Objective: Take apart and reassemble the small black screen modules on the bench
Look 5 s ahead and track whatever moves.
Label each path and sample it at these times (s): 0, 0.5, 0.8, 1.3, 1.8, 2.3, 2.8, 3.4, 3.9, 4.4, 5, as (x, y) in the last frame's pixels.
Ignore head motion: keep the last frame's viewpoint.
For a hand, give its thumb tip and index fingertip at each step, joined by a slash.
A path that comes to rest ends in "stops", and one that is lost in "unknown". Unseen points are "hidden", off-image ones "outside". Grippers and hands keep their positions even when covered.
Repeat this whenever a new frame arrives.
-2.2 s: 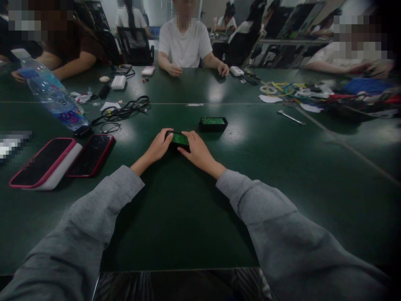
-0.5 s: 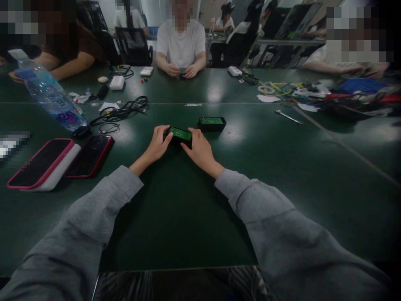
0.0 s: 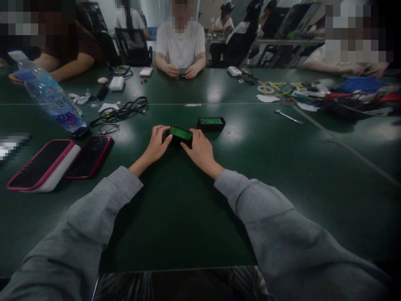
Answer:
black plastic module casing: (180, 139) (175, 144) (174, 147) (173, 146) (174, 148) (171, 148) (171, 147) (171, 147) (170, 148) (171, 151) (170, 154)
green circuit board with screen: (181, 134) (176, 137) (173, 139) (172, 138) (172, 138) (170, 138) (170, 138) (170, 137) (170, 138) (171, 142) (170, 149)
black plastic module casing: (211, 126) (211, 126) (211, 126) (211, 126) (209, 127) (188, 139) (186, 140) (189, 139) (183, 144) stops
green circuit board with screen: (211, 120) (211, 120) (211, 120) (211, 120) (208, 121) (189, 133) (188, 135) (190, 134) (182, 135) (183, 135) (180, 139)
right hand: (184, 142)/(189, 130) (173, 148)/(176, 136) (171, 154)/(173, 139) (181, 141)/(181, 131) (209, 134)/(212, 122) (191, 152)/(188, 139) (191, 152)/(187, 142) (195, 146)/(195, 134) (183, 157)/(183, 138) (184, 158)/(181, 139) (183, 157)/(180, 145)

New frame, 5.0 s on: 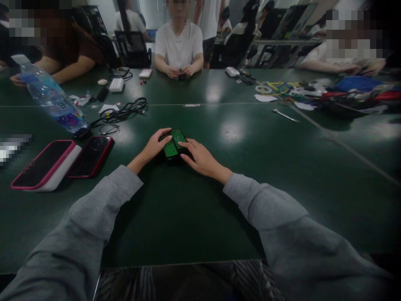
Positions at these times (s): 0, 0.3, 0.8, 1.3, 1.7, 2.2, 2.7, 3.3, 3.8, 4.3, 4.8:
left hand: (171, 137)/(172, 130) (169, 135)/(171, 131) (169, 135)/(170, 132) (169, 135)/(171, 132) (166, 129)/(172, 130) (167, 129)/(172, 131) (166, 129)/(172, 131) (167, 130)/(173, 131) stops
right hand: (182, 156)/(179, 144) (184, 153)/(179, 144) (182, 156)/(179, 145) (180, 160)/(185, 132) (179, 159)/(180, 139) (180, 159)/(181, 137) (180, 158)/(179, 141) stops

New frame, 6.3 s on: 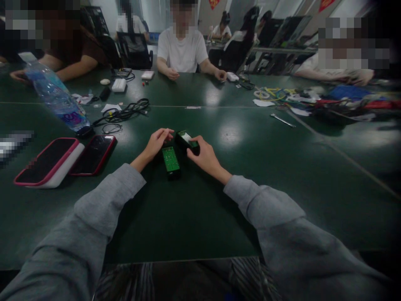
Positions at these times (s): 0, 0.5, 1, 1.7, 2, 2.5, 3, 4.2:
black plastic module casing: (186, 144) (168, 133) (172, 133) (177, 133) (174, 132) (173, 132) (170, 130) (162, 128)
green circuit board with screen: (189, 139) (173, 130) hidden hidden hidden hidden (180, 130) (178, 135)
left hand: (169, 130)/(173, 133) (165, 126)/(167, 130) (169, 128)/(168, 125) (171, 130)/(172, 125) (171, 131)/(170, 124) (171, 131)/(168, 123) (169, 132)/(165, 124) (159, 126)/(158, 123)
right hand: (189, 149)/(190, 142) (169, 138)/(176, 134) (174, 132)/(175, 129) (183, 128)/(178, 129) (175, 131)/(176, 130) (177, 128)/(176, 129) (176, 131)/(179, 128) (178, 131)/(180, 131)

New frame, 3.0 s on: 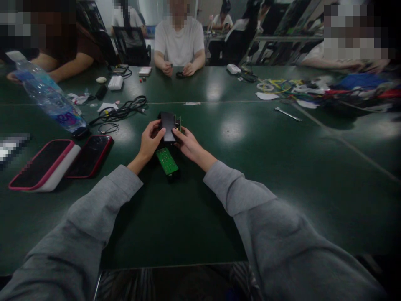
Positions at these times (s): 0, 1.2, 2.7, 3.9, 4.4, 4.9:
black plastic module casing: (167, 128) (159, 126) (162, 129) (161, 127) (167, 134) (168, 135)
green circuit board with screen: (178, 127) (175, 133) (177, 130) (183, 130) stops
left hand: (165, 130)/(162, 122) (155, 124)/(155, 121) (158, 125)/(158, 123) (159, 125)/(156, 121) (162, 127)/(161, 123) (172, 136)/(167, 130)
right hand: (173, 128)/(176, 125) (175, 128)/(178, 128) (177, 126)/(182, 125) (187, 126)/(187, 124) (193, 127)/(191, 123) (192, 127)/(190, 123)

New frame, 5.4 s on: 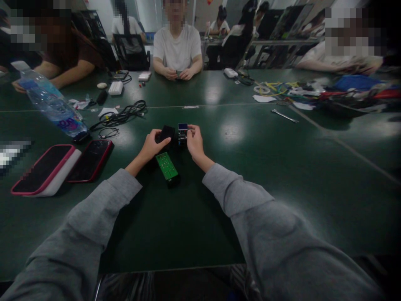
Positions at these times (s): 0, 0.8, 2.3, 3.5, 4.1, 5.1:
black plastic module casing: (168, 171) (168, 171) (168, 171) (173, 158) (189, 141) (180, 140)
green circuit board with screen: (167, 166) (167, 166) (167, 166) (172, 154) hidden (176, 134)
black plastic module casing: (165, 137) (160, 137) (157, 132) stops
green circuit board with screen: (182, 135) (180, 133) (168, 131) stops
left hand: (169, 139)/(163, 133) (161, 149)/(156, 127) (162, 144)/(157, 127) (147, 131)/(150, 129) (178, 144)/(178, 136) (180, 148)/(173, 140)
right hand: (189, 131)/(188, 126) (184, 132)/(184, 126) (173, 135)/(172, 129) (178, 166)/(173, 156) (199, 139)/(195, 139) (180, 149)/(183, 137)

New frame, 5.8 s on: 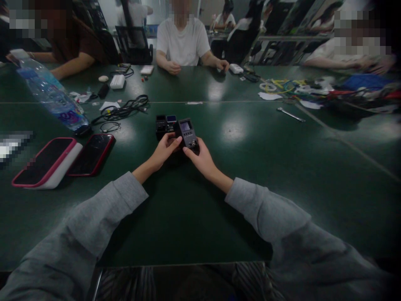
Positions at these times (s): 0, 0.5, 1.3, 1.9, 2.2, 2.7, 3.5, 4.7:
black plastic module casing: (189, 136) (189, 137) (189, 138) (200, 126) (205, 125) (200, 133) (195, 132) (187, 125)
green circuit board with screen: (185, 128) hidden hidden (181, 141) stops
right hand: (183, 149)/(187, 137) (185, 147)/(189, 137) (187, 147)/(191, 138) (198, 145)/(207, 127) (203, 133)/(210, 124) (201, 136)/(206, 125) (195, 144)/(192, 131) (200, 141)/(192, 138)

